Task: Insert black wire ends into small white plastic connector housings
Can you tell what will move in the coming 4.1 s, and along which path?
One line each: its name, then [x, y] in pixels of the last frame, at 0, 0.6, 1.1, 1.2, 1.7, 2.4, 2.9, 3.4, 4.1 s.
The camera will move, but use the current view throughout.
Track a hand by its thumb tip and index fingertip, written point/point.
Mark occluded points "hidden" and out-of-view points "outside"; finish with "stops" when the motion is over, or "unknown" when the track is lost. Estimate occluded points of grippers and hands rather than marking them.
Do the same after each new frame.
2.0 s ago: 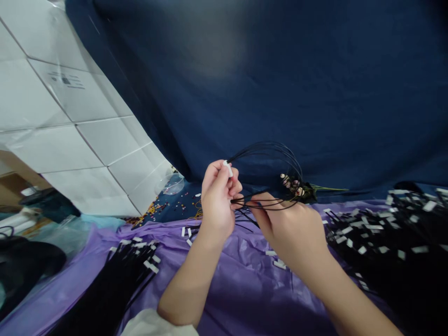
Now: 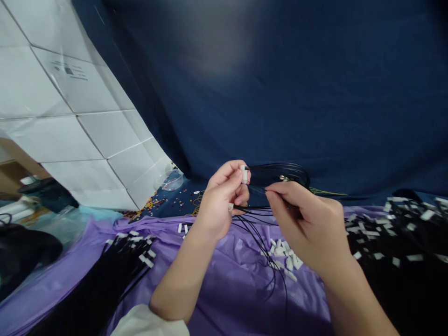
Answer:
black wire harness with white connectors: [270, 168] [272, 169] [273, 175] [272, 175] [272, 180] [256, 158] [245, 149] [255, 156] [256, 154]
left hand: [249, 171]/[246, 174] [251, 172]/[248, 171] [254, 174]/[251, 177] [255, 175]/[252, 179] [259, 178]/[257, 180] [235, 163]/[234, 170] [222, 160]/[222, 166] [238, 164]/[236, 171] [236, 164]/[234, 171]
right hand: [272, 198]/[267, 197] [274, 199]/[269, 199] [272, 199]/[268, 196] [271, 197]/[268, 196] [266, 196]/[264, 194] [283, 189]/[280, 175] [260, 216]/[256, 220] [264, 203]/[264, 209] [288, 188]/[292, 169]

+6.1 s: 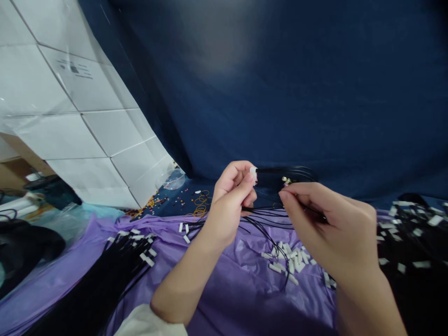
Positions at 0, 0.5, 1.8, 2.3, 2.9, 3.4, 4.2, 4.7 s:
black wire harness with white connectors: [274, 171] [283, 181] [246, 132] [255, 135] [255, 132] [250, 136] [273, 156] [275, 162]
left hand: [259, 172]/[255, 172] [269, 180]/[266, 184] [210, 155]/[213, 158] [223, 159]/[226, 164] [226, 161]/[228, 164] [220, 158]/[220, 162] [248, 166]/[245, 163] [252, 168]/[249, 166]
right hand: [286, 196]/[284, 197] [274, 200]/[273, 193] [254, 225]/[251, 219] [258, 209]/[257, 218] [268, 193]/[261, 175] [358, 167]/[381, 161] [278, 198]/[272, 191] [278, 197]/[272, 190]

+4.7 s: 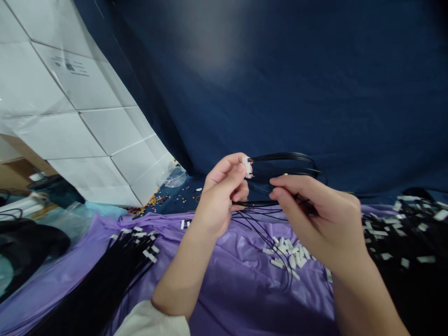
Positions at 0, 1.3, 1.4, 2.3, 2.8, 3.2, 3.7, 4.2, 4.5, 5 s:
black wire harness with white connectors: [274, 157] [280, 167] [280, 167] [253, 142] [251, 139] [252, 141] [248, 136] [250, 137] [262, 145] [264, 146]
left hand: [251, 164]/[248, 162] [261, 168]/[257, 175] [261, 169]/[258, 174] [232, 152]/[229, 159] [224, 152]/[224, 160] [228, 152]/[226, 157] [222, 153]/[219, 157] [223, 153]/[221, 158] [240, 156]/[236, 163] [238, 158]/[234, 159]
right hand: [278, 193]/[272, 186] [276, 191]/[275, 187] [275, 193]/[275, 189] [289, 201]/[284, 197] [268, 213]/[264, 218] [266, 206]/[264, 207] [318, 166]/[301, 161] [364, 148]/[335, 150] [308, 176]/[297, 160] [275, 197]/[276, 217]

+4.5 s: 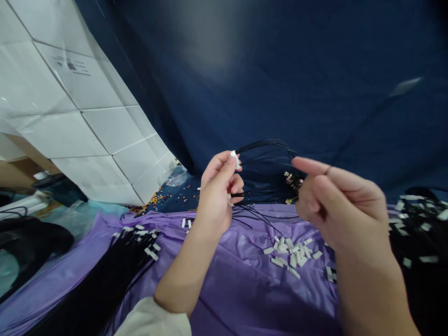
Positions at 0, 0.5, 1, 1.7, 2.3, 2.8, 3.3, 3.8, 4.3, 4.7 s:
black wire harness with white connectors: [262, 144] [264, 145] [267, 150] [269, 151] [273, 159] [278, 163] [282, 169] [284, 170] [262, 141] [252, 128]
left hand: [240, 155]/[236, 161] [238, 156]/[235, 157] [239, 159]/[238, 156] [241, 159]/[240, 157] [249, 161]/[249, 160] [258, 167]/[256, 169] [264, 171]/[261, 173] [265, 171]/[262, 175] [228, 152]/[231, 156] [224, 155]/[228, 158]
right hand: [309, 175]/[298, 158] [275, 195]/[276, 216] [273, 196]/[287, 224] [274, 195]/[286, 220] [286, 191]/[276, 204] [278, 188]/[277, 179] [278, 188]/[275, 189] [276, 189]/[274, 191] [307, 195]/[322, 183] [261, 236]/[244, 234]

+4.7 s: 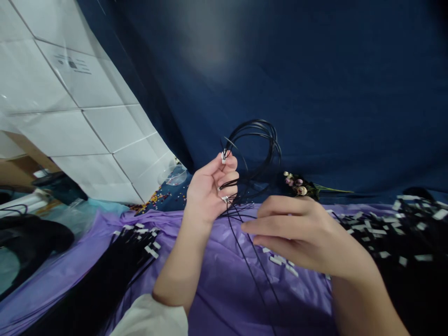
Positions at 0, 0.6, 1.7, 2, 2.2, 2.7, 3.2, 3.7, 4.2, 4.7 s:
black wire harness with white connectors: [252, 128] [254, 132] [270, 154] [270, 155] [271, 157] [275, 164] [277, 169] [267, 155] [235, 132] [238, 134]
left hand: [224, 155]/[229, 157] [227, 157]/[231, 158] [247, 161]/[246, 162] [249, 162]/[247, 161] [249, 161]/[248, 163] [255, 166]/[253, 166] [259, 170]/[257, 172] [245, 159]/[243, 161] [208, 146]/[207, 149] [212, 145]/[210, 149]
right hand: [260, 234]/[244, 232] [332, 200]/[332, 194] [283, 192]/[279, 189] [282, 192]/[278, 190] [283, 192]/[278, 189] [279, 191]/[278, 190] [277, 191]/[275, 194] [282, 189]/[276, 183] [262, 225]/[250, 229] [265, 217]/[245, 223]

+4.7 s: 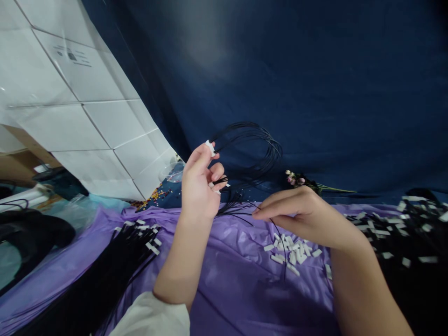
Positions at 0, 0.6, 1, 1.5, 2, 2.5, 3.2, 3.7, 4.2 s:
black wire harness with white connectors: [244, 129] [251, 134] [264, 144] [273, 148] [274, 151] [283, 163] [295, 171] outside hidden
left hand: [216, 140]/[214, 145] [224, 144]/[221, 148] [241, 152]/[235, 155] [248, 155]/[246, 154] [251, 157]/[249, 154] [266, 166]/[264, 163] [275, 171]/[274, 167] [323, 220]/[316, 240] unknown
right hand: [270, 216]/[250, 221] [371, 171]/[364, 169] [369, 178]/[379, 166] [281, 190]/[281, 186] [281, 190]/[280, 187] [280, 187]/[278, 185] [287, 176]/[299, 153] unknown

